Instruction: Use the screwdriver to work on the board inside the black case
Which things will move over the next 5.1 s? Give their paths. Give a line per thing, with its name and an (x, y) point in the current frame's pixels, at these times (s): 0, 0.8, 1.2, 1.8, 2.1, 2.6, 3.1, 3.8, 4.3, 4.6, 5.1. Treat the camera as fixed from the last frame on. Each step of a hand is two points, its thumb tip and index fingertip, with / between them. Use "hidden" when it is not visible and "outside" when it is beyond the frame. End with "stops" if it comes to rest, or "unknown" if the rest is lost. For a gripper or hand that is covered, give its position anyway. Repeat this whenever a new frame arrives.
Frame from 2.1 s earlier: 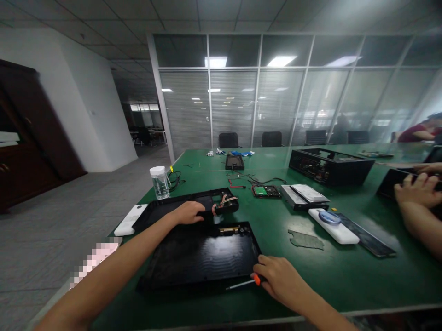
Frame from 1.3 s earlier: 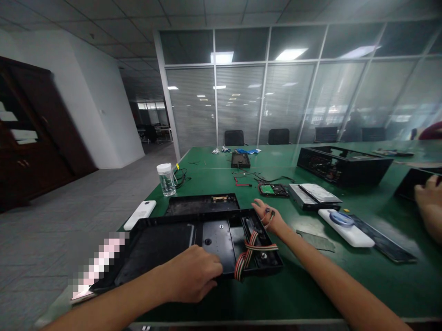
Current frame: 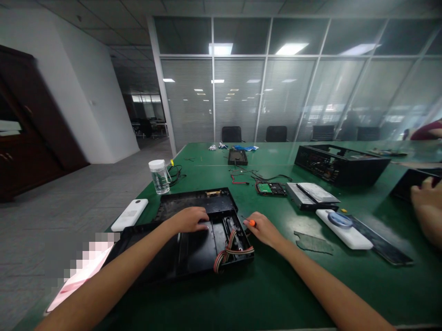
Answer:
orange-handled screwdriver: (251, 222) (243, 222) (262, 206) (260, 200) (257, 211) (249, 216) (237, 213) (235, 209) stops
left hand: (207, 227)/(209, 221) (225, 216)/(226, 216) (229, 220)/(232, 221) (228, 222)/(231, 223) stops
right hand: (246, 224)/(247, 229) (244, 231)/(240, 226) (262, 215)/(258, 210) (270, 202)/(270, 201) (269, 203)/(272, 209) (257, 211)/(258, 215) (241, 203)/(246, 206) (233, 195)/(240, 198) stops

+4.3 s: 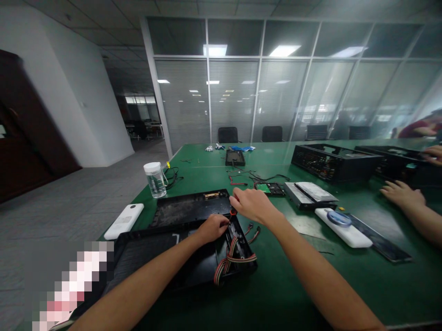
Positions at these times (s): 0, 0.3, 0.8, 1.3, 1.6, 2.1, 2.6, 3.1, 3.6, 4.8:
orange-handled screwdriver: (233, 212) (234, 211) (233, 211) (235, 213) (249, 216) (259, 222) (266, 307) (261, 266) hidden (267, 219)
black case with ribbon cables: (183, 257) (183, 257) (183, 257) (183, 257) (183, 257) (183, 257) (186, 261) (192, 250) (186, 210) (186, 208)
black cover with small circuit board: (193, 208) (193, 208) (193, 208) (193, 208) (193, 208) (193, 208) (194, 208) (192, 203) (195, 250) (185, 253)
left hand: (227, 228)/(230, 227) (226, 228)/(230, 227) (226, 228)/(230, 227) (226, 227)/(230, 227) (226, 227)/(230, 226) (210, 242)/(207, 239) (210, 216)/(202, 214) (199, 219)/(200, 214) (202, 291)/(203, 285) (222, 233)/(225, 234)
right hand: (230, 197)/(238, 200) (231, 198)/(239, 199) (231, 198)/(239, 201) (233, 198)/(242, 204) (258, 204)/(253, 212) (248, 225)/(256, 234) (268, 296)/(261, 288) (270, 266)/(263, 261) (237, 228)/(228, 218) (261, 219)/(259, 221)

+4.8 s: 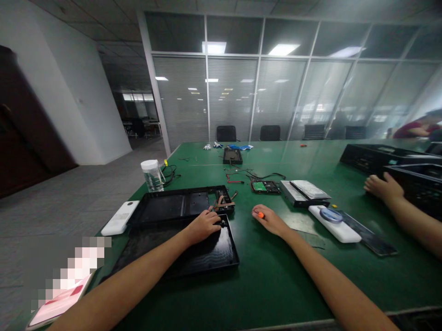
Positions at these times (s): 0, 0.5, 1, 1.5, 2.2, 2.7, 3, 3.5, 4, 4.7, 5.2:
orange-handled screwdriver: (261, 215) (262, 213) (262, 214) (263, 214) (251, 200) (241, 215) (241, 215) (226, 209) stops
left hand: (217, 228)/(220, 229) (219, 225)/(219, 228) (223, 232)/(224, 233) (224, 223)/(221, 224) (223, 224)/(223, 228) (223, 225)/(225, 220) stops
right hand: (255, 215)/(253, 217) (256, 214)/(255, 217) (255, 214)/(254, 216) (255, 214)/(255, 217) (256, 213)/(258, 206) (253, 206)/(252, 212) (254, 207)/(252, 212) (226, 195)/(229, 194) (225, 193)/(233, 198) (222, 197)/(231, 198) (220, 196)/(232, 201)

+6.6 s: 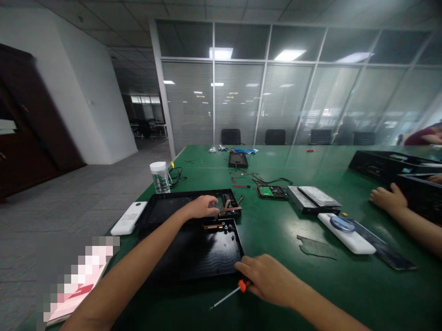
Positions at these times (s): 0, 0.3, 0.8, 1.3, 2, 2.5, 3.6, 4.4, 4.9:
orange-handled screwdriver: (240, 287) (269, 308) (240, 244) (255, 230) (271, 216) (249, 224) (249, 227) (264, 217) (262, 219)
black case with ribbon cables: (189, 209) (189, 211) (190, 212) (188, 259) (188, 243) (188, 238) (192, 236) stops
black cover with small circuit board: (190, 252) (206, 270) (195, 235) (217, 202) stops
left hand: (218, 212)/(218, 207) (203, 226)/(204, 221) (208, 232)/(207, 227) (196, 298)/(197, 296) (185, 272)/(188, 271) (212, 222)/(210, 221) (208, 217)/(210, 220) (234, 229)/(240, 231) (231, 229)/(237, 231)
right hand: (250, 282)/(240, 272) (281, 304)/(273, 303) (246, 246)/(243, 242) (249, 230)/(241, 221) (277, 218)/(274, 218) (247, 226)/(242, 221) (248, 229)/(244, 226) (257, 216)/(254, 217) (256, 218)/(253, 220)

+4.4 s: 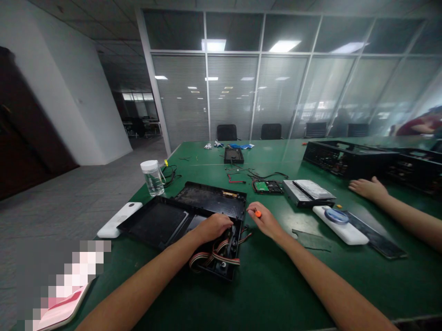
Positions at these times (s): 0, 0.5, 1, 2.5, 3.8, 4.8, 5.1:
orange-handled screwdriver: (258, 213) (256, 215) (257, 214) (246, 218) (240, 214) (247, 325) (250, 326)
black case with ribbon cables: (184, 234) (184, 234) (184, 234) (184, 234) (184, 234) (193, 245) (198, 246)
left hand: (229, 227)/(234, 228) (225, 226)/(231, 228) (226, 227)/(232, 229) (226, 227)/(231, 228) (226, 228)/(230, 230) (214, 215)/(213, 212) (207, 215)/(208, 215)
right hand: (251, 212)/(248, 213) (250, 214)/(248, 216) (250, 214)/(249, 216) (254, 211)/(255, 212) (239, 202)/(248, 208) (244, 312)/(238, 292) (248, 309)/(247, 299)

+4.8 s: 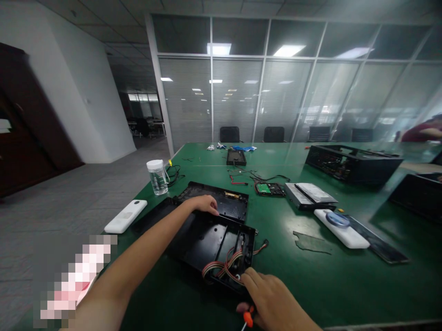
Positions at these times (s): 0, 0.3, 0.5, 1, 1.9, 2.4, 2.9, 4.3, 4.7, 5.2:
orange-handled screwdriver: (247, 319) (250, 320) (243, 295) (249, 258) (256, 217) (248, 220) (254, 217) (261, 196) (263, 206) (255, 212)
black case with ribbon cables: (196, 242) (201, 244) (202, 237) (199, 193) (204, 198) stops
black cover with small circuit board: (213, 200) (214, 201) (212, 196) (197, 227) (188, 238) (186, 234) stops
left hand: (216, 215)/(215, 211) (209, 214)/(210, 214) (209, 207)/(211, 206) (189, 249)/(190, 251) (201, 251)/(203, 244) (227, 233)/(226, 230) (225, 227)/(226, 228) (232, 226)/(229, 229) stops
right hand: (244, 307)/(239, 287) (249, 304)/(248, 295) (243, 283)/(243, 276) (233, 222)/(227, 218) (254, 216)/(247, 206) (245, 220)/(240, 211) (249, 214)/(243, 209) (261, 204)/(264, 201) (273, 193)/(271, 198) (266, 198)/(265, 203)

